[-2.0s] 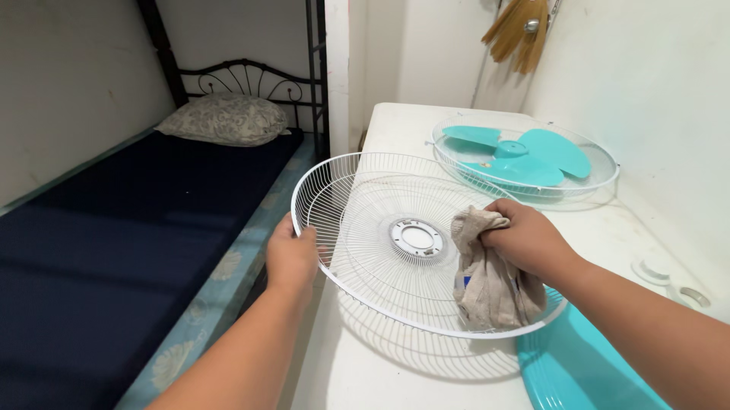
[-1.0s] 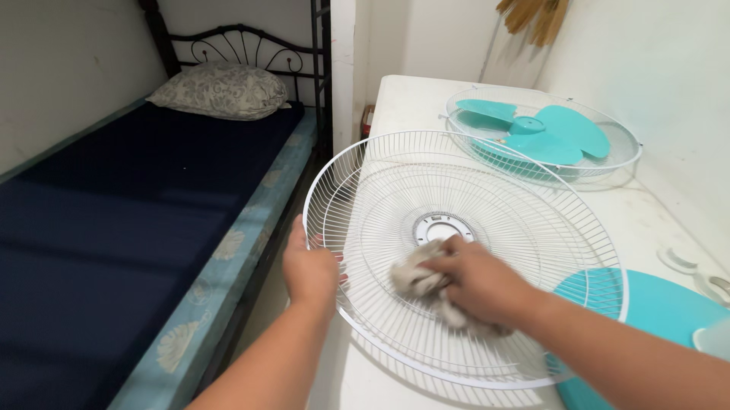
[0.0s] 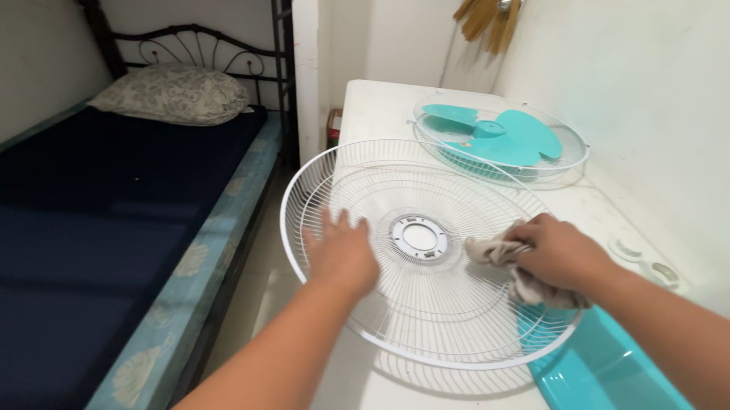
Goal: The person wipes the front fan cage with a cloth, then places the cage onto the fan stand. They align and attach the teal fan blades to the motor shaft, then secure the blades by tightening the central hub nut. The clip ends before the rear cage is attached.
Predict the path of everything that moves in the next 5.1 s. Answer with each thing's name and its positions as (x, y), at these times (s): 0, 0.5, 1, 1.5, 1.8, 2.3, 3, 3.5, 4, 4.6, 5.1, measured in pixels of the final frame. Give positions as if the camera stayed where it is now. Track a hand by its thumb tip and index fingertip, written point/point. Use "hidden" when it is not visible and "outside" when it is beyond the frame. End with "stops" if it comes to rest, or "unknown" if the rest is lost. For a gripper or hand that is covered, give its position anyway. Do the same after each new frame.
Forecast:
white front fan cage with solid center cap: (424, 244) (426, 243) (431, 237) (446, 243) (451, 244) (450, 244) (452, 237) (456, 229) (451, 229) (453, 234) (455, 240)
white rear fan cage with slotted hub: (500, 139) (500, 139) (500, 139) (500, 139) (500, 139) (500, 139) (500, 139) (500, 139) (522, 135) (528, 130) (552, 100)
teal fan blades: (495, 133) (495, 133) (495, 133) (495, 133) (495, 133) (495, 133) (495, 133) (495, 133) (517, 131) (524, 127) (539, 93)
beige cloth: (522, 269) (483, 268) (503, 250) (533, 233) (582, 207) (565, 215) (555, 234) stops
left hand: (359, 261)/(360, 217) (434, 319)/(421, 268) (436, 317)/(420, 264) (438, 319)/(419, 266) (439, 315)/(415, 265) (439, 311)/(413, 263) (436, 311)/(414, 260) (439, 308)/(417, 258) (434, 309)/(412, 260) stops
right hand: (517, 259)/(508, 242) (484, 280)/(461, 248) (504, 255)/(487, 235) (526, 226)/(513, 214) (568, 201)/(565, 189) (557, 212)/(554, 205) (556, 175)/(552, 176) (538, 158)/(535, 167) (537, 160)/(531, 173) (539, 149)/(521, 159) (560, 132)/(539, 138)

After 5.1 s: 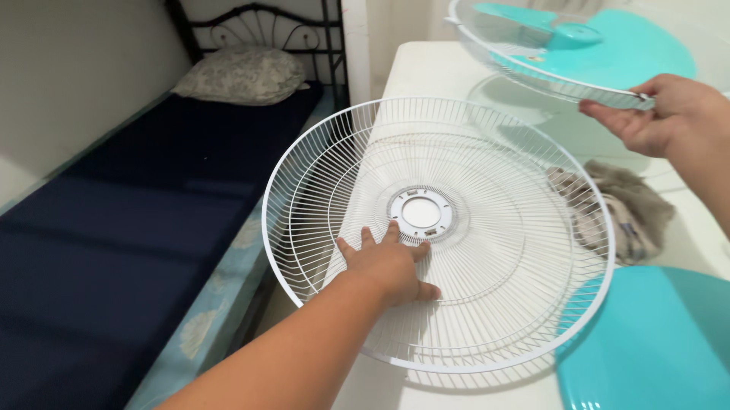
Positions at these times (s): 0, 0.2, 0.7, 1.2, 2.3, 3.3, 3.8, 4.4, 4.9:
white front fan cage with solid center cap: (429, 223) (429, 228) (426, 266) stops
white rear fan cage with slotted hub: (587, 48) (582, 37) (530, 64) (526, 259) hidden (623, 169) (681, 172) (683, 216) hidden
teal fan blades: (582, 41) (565, 30) (514, 56) (456, 171) (443, 169) (275, 186) (303, 190) (402, 206) (421, 218)
left hand: (439, 302)/(429, 247) (437, 304)/(428, 251) (439, 238)/(432, 231) (408, 202)/(395, 182) (403, 200)/(407, 205) (234, 236)/(246, 230) (257, 235)/(265, 228) (360, 244)/(358, 241) (387, 264)/(382, 261)
right hand: (634, 93)/(606, 102) (627, 87)/(600, 95) (597, 129)/(566, 141) (576, 228)/(553, 230) (585, 237)/(552, 231) (592, 187)/(587, 196) (624, 183)/(607, 191) (643, 203)/(612, 208) (663, 257)/(627, 252)

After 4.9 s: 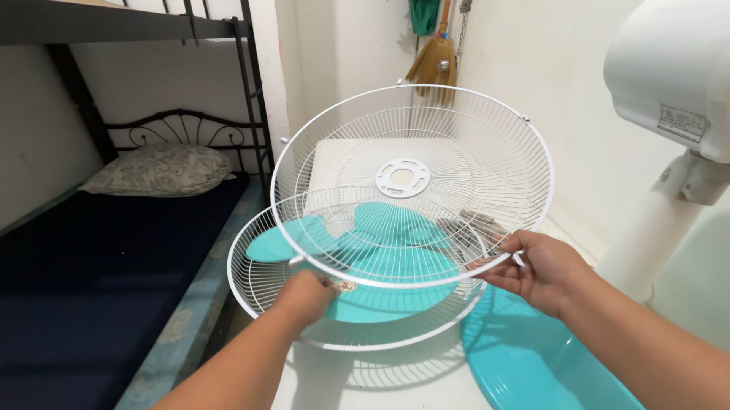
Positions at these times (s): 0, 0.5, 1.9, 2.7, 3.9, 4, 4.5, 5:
white rear fan cage with slotted hub: (406, 180) (399, 179) (387, 103) (379, 75) (400, 121) (411, 132) (434, 205) (465, 210)
teal fan blades: (360, 251) (364, 273) stops
left hand: (338, 292)/(333, 293) (310, 297)/(316, 281) (251, 257)/(260, 256) (162, 278)/(227, 269) (83, 217)/(152, 214) (61, 191)/(133, 195) (36, 111)/(120, 151) (81, 53)/(150, 105)
right hand: (509, 244)/(493, 248) (500, 250)/(484, 252) (565, 229)/(531, 191) (617, 227)/(566, 179) outside/(696, 212) outside/(703, 217) (711, 242)/(682, 222) (721, 200)/(677, 209)

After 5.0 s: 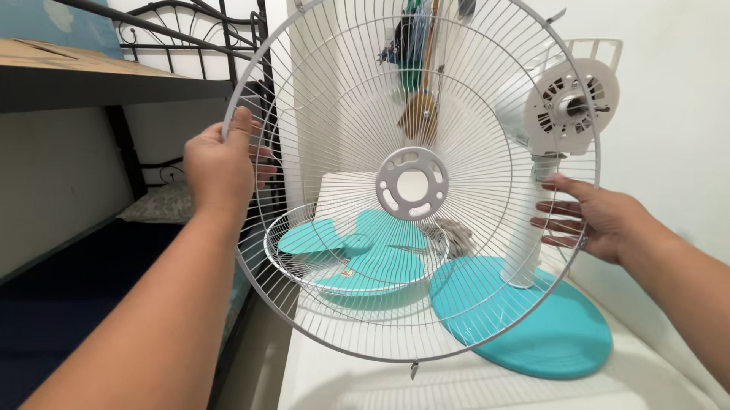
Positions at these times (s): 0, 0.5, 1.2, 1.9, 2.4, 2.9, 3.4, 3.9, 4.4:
white rear fan cage with slotted hub: (412, 182) (426, 177) (474, 131) (565, 105) (594, 110) (597, 120) (588, 115) (582, 106) (580, 104)
left hand: (244, 107)/(258, 128) (253, 157)/(200, 145) (331, 215)/(331, 218) (395, 170)/(399, 169) (408, 111)/(405, 120) (372, 174)/(396, 183) (452, 210)/(448, 197) (444, 195)/(446, 183) (435, 187)/(435, 175)
right hand: (557, 178)/(546, 189) (591, 206)/(561, 217) (658, 208)/(617, 217) (712, 242)/(670, 219) (642, 287)/(620, 261) (630, 298)/(613, 272) (605, 284)/(595, 260) (592, 261)/(579, 247) (589, 255)/(574, 256)

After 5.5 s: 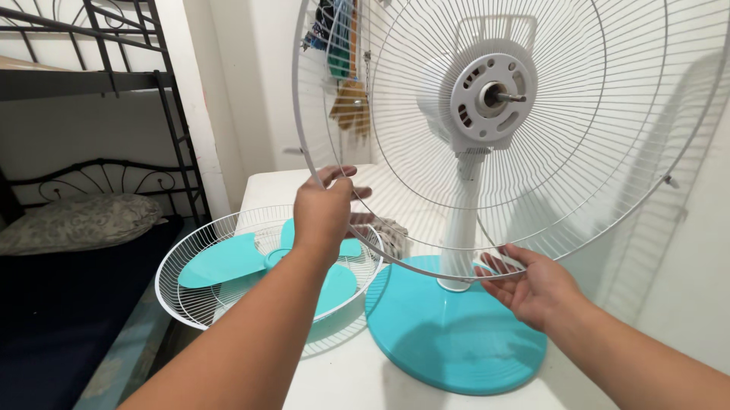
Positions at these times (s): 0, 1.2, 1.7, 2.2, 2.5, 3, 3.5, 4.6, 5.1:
white rear fan cage with slotted hub: (494, 97) (494, 95) (501, 94) (494, 92) (487, 91) (481, 97) (487, 89) (494, 88) (500, 83)
white plastic ring nut: hidden hidden hidden hidden hidden hidden hidden (503, 318) (512, 246)
left hand: (345, 182)/(351, 168) (353, 176)/(361, 174) (354, 173)/(360, 173) (350, 174)/(354, 176) (343, 170)/(343, 172) (342, 159)/(343, 160) (347, 162)/(345, 163) (343, 167)/(346, 168) (348, 160)/(354, 160)
right hand: (510, 248)/(500, 253) (526, 237)/(515, 240) (520, 287)/(507, 273) (503, 284)/(495, 273) (483, 271)/(475, 255) (467, 256)/(462, 251) (469, 255)/(466, 254) (514, 334)/(497, 312) (521, 263)/(504, 228)

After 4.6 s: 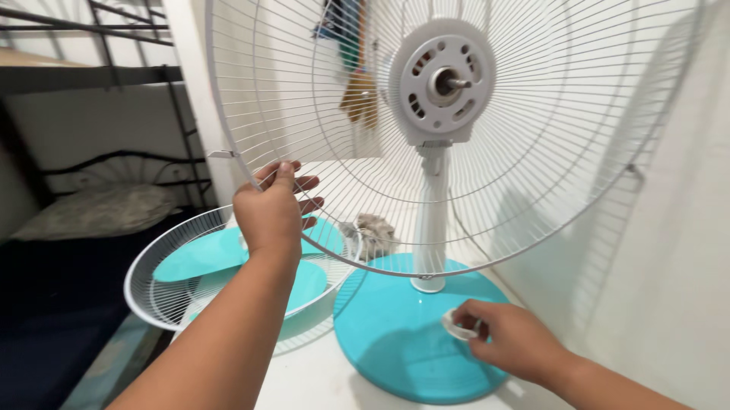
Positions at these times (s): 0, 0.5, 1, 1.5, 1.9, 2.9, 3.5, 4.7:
white plastic ring nut: (460, 325) (457, 252) (489, 121) (476, 112) (477, 100) (480, 82) (491, 102) (456, 83)
left hand: (285, 165)/(294, 165) (290, 157)/(301, 157) (288, 141)/(300, 141) (285, 143)/(301, 144) (291, 157)/(309, 157) (291, 169)/(310, 169) stops
right hand: (468, 342)/(456, 319) (462, 271)/(452, 232) (472, 141)/(505, 79) (456, 132)/(495, 73) (461, 122)/(492, 68) (464, 107)/(482, 50) (469, 126)/(498, 65) (443, 111)/(460, 45)

